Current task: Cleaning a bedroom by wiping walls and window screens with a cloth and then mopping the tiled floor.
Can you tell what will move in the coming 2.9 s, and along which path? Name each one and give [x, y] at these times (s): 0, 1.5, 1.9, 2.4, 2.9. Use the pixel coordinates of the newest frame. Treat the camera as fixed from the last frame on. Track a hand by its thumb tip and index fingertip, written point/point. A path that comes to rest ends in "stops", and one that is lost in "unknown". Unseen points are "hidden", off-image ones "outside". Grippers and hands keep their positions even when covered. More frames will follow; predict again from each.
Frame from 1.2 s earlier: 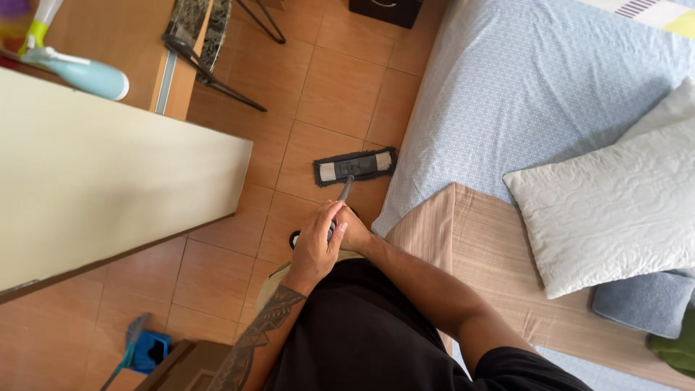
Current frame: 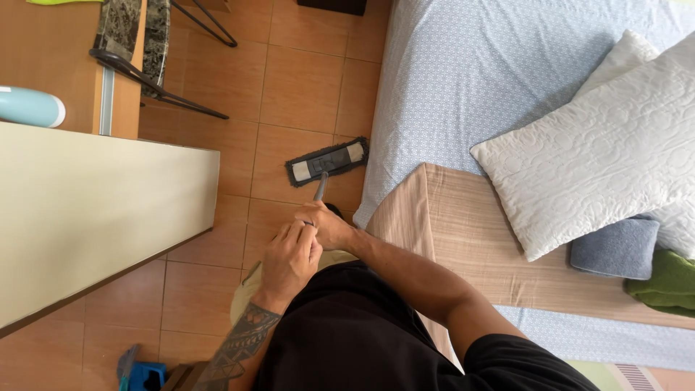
flat mop with gray head: [327, 167] [321, 213] [352, 205] [357, 202] [348, 209]
left hand: [315, 237]/[313, 232] [303, 274]/[308, 261] [350, 260]/[355, 256] [362, 247]/[366, 244] [348, 252]/[354, 248]
right hand: [297, 239]/[306, 232] [273, 265]/[274, 253] [307, 253]/[311, 244] [313, 242]/[318, 232] [312, 245]/[317, 236]

